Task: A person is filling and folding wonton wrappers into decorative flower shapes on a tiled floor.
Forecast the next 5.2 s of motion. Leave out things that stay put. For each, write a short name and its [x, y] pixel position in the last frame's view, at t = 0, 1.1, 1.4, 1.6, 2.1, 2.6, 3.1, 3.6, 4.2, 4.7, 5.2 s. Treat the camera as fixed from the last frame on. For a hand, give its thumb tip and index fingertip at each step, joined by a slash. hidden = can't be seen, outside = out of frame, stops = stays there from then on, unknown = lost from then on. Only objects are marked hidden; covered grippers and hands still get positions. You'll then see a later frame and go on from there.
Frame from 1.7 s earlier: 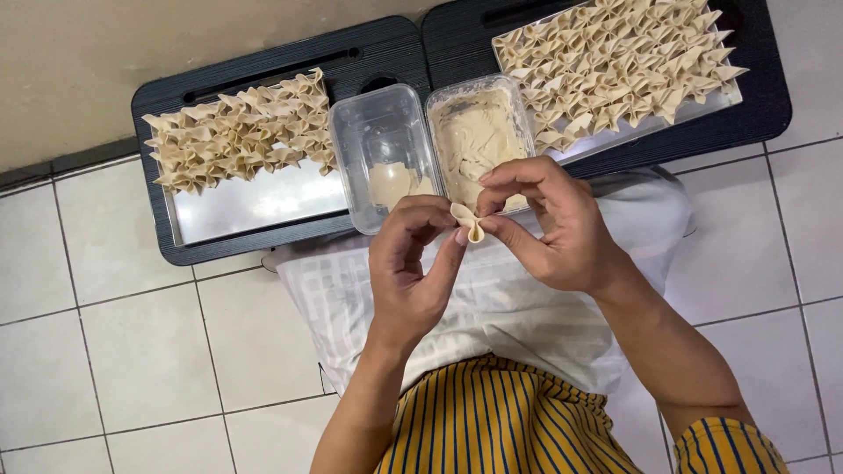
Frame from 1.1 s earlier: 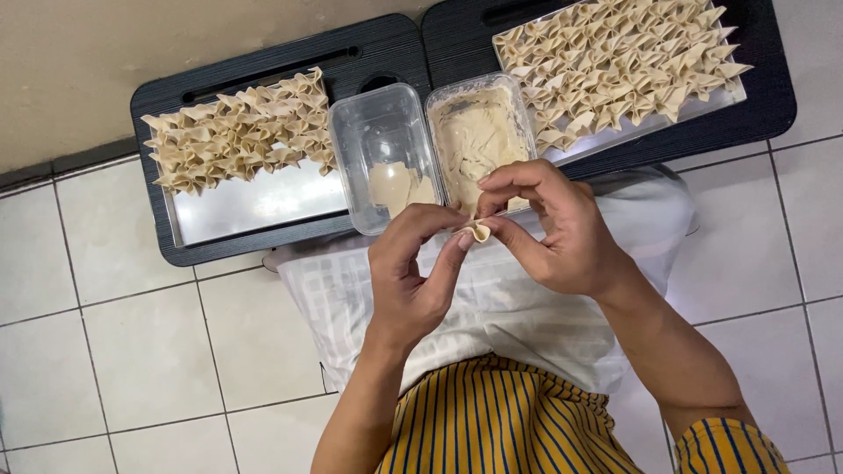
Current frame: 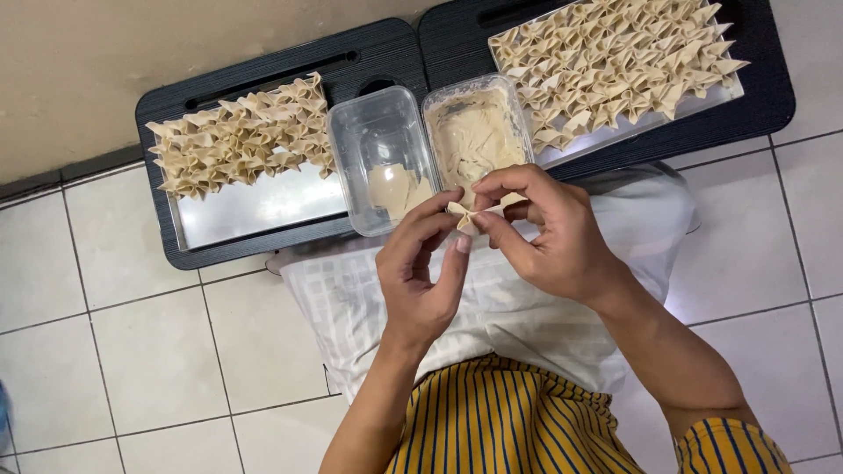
flower-shaped folded wonton: [469, 216] [463, 219] [464, 219] [464, 218] [459, 208] [455, 208] [455, 209] [450, 212] [448, 214] stops
left hand: [465, 234]/[463, 222] [477, 232]/[457, 226] [480, 236]/[465, 224] [473, 236]/[464, 224] [456, 224]/[443, 214] [453, 226]/[442, 213] [453, 226]/[440, 216] [448, 233]/[436, 223] [446, 227]/[436, 216] [446, 231]/[438, 221] [445, 235]/[442, 227]
right hand: [480, 214]/[476, 186] [484, 209]/[473, 188] [482, 209]/[474, 182] [484, 211]/[477, 180] [482, 220]/[487, 205] [479, 214]/[478, 206] [475, 217]/[474, 201] [473, 216]/[473, 216] [475, 221]/[471, 212] [466, 214]/[471, 208] [466, 218]/[469, 217]

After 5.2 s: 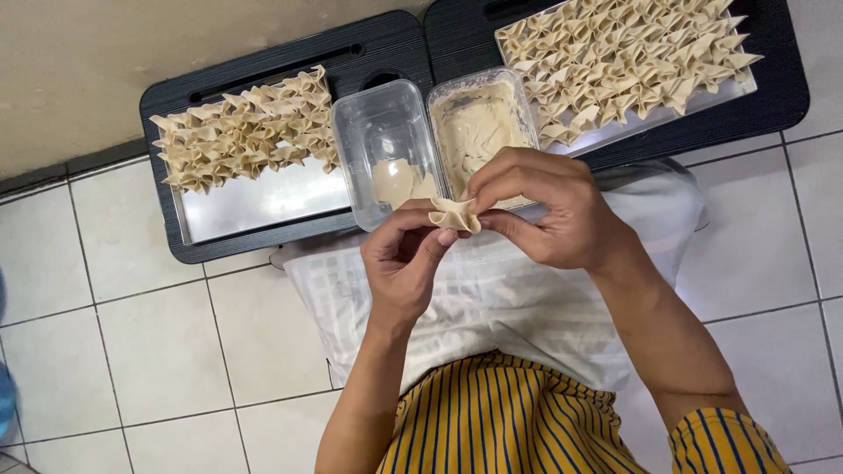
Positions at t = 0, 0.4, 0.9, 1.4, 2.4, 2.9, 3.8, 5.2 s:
flower-shaped folded wonton: [454, 215] [457, 214] [452, 236] [449, 246] [453, 250] [453, 246] [452, 256] [454, 263]
left hand: [450, 231]/[447, 223] [454, 234]/[451, 228] [444, 246]/[445, 235] [441, 249]/[444, 233] [449, 263]/[450, 244] [452, 259]/[449, 240] [456, 264]/[440, 254] [454, 268]/[445, 261]
right hand: [472, 214]/[475, 213] [472, 217]/[475, 182] [462, 239]/[466, 211] [460, 247]/[462, 241] [469, 241]/[472, 235] [464, 242]/[472, 224] [464, 250]/[473, 221] [466, 263]/[478, 220]

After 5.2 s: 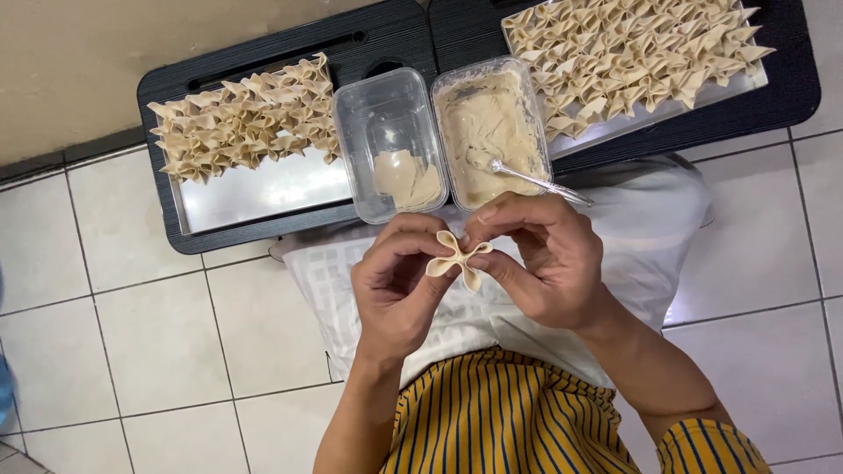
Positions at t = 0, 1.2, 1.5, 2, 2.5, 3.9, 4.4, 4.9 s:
flower-shaped folded wonton: [458, 258] [426, 247] [401, 227] [287, 172] [302, 146] [331, 143] stops
left hand: [458, 263]/[449, 256] [411, 244]/[409, 226] [366, 230]/[377, 211] [335, 249]/[343, 243] [330, 247]/[340, 240] [402, 237]/[402, 237] [436, 241]/[440, 244] [440, 241]/[441, 233]
right hand: [471, 258]/[485, 215] [432, 231]/[422, 226] [409, 213]/[405, 209] [288, 158]/[289, 160] [310, 130]/[314, 137] [488, 227]/[495, 228] [501, 257]/[510, 274] [504, 261]/[511, 271]

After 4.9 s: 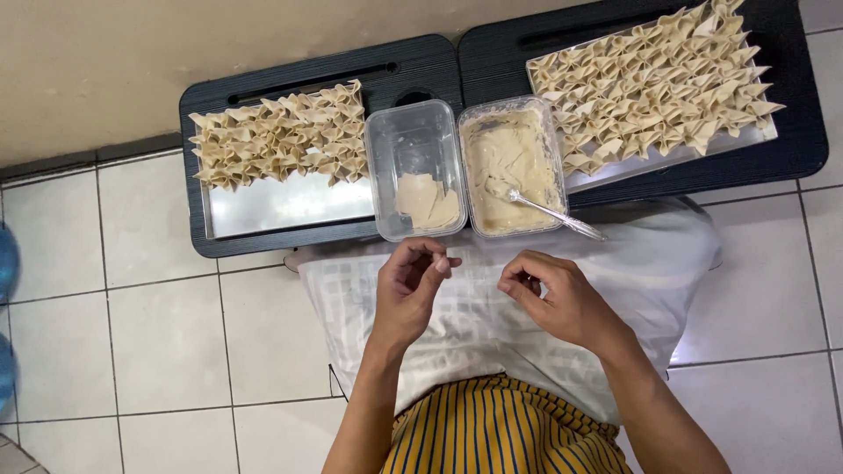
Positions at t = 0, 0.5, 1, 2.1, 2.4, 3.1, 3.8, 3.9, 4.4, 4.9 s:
clear plastic lid: [415, 169] [415, 169] [415, 169] [434, 170] [429, 179] stops
left hand: [443, 260]/[445, 253] [450, 261]/[454, 259] [438, 256]/[449, 263] [463, 117]/[437, 104] [464, 114]/[438, 114] [473, 118]/[442, 114] [460, 113]/[440, 119] [459, 127]/[448, 111] [445, 127]/[432, 107] [448, 121]/[412, 120]
right hand: [503, 283]/[509, 293] [498, 284]/[502, 292] [491, 289]/[498, 296] [478, 264]/[468, 245] [457, 270]/[450, 249] [456, 264]/[449, 247] [456, 261]/[454, 250] [457, 258]/[456, 247] [454, 240]/[451, 224] [455, 240]/[450, 225]

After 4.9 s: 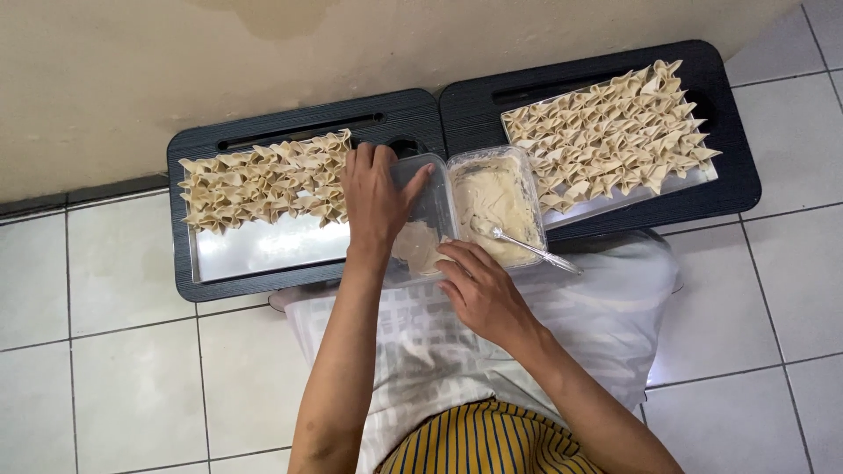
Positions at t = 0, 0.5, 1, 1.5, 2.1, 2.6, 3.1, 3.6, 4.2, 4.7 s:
clear plastic lid: [412, 220] [412, 217] [411, 217] [321, 249] [326, 270] [330, 269] [364, 246] [408, 215] [407, 208] [412, 216]
flat square wonton wrapper: hidden hidden hidden hidden hidden [405, 236] [411, 201] [470, 202] [420, 232] [425, 240]
left hand: [431, 168]/[396, 166] [417, 149]/[385, 167] [378, 133]/[377, 171] [252, 139]/[298, 171] [258, 168]/[301, 197] [265, 163]/[308, 192] [298, 156]/[330, 186] [389, 135]/[373, 159] [373, 175]/[384, 153] [371, 189]/[393, 158]
right hand: [440, 279]/[435, 265] [442, 277]/[434, 260] [436, 278]/[454, 215] [422, 261]/[417, 231] [412, 257]/[403, 209] [407, 244]/[401, 218] [414, 207]/[405, 187] [479, 201]/[466, 166] [436, 249]/[429, 206] [433, 279]/[436, 229]

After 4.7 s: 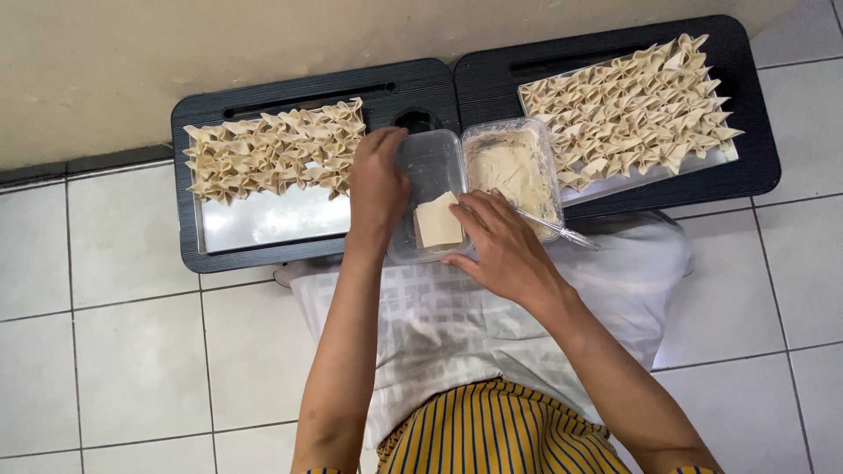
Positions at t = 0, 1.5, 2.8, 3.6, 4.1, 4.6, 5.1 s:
left hand: [385, 165]/[408, 133] [452, 189]/[460, 137] [441, 190]/[423, 160] [456, 201]/[425, 157] [455, 184]/[421, 144] [439, 175]/[424, 143] [453, 239]/[450, 201]
right hand: [446, 259]/[452, 208] [456, 249]/[461, 207] [457, 243]/[461, 201] [458, 243]/[463, 199] [456, 240]/[463, 198] [455, 241]/[463, 197] [534, 237]/[552, 201]

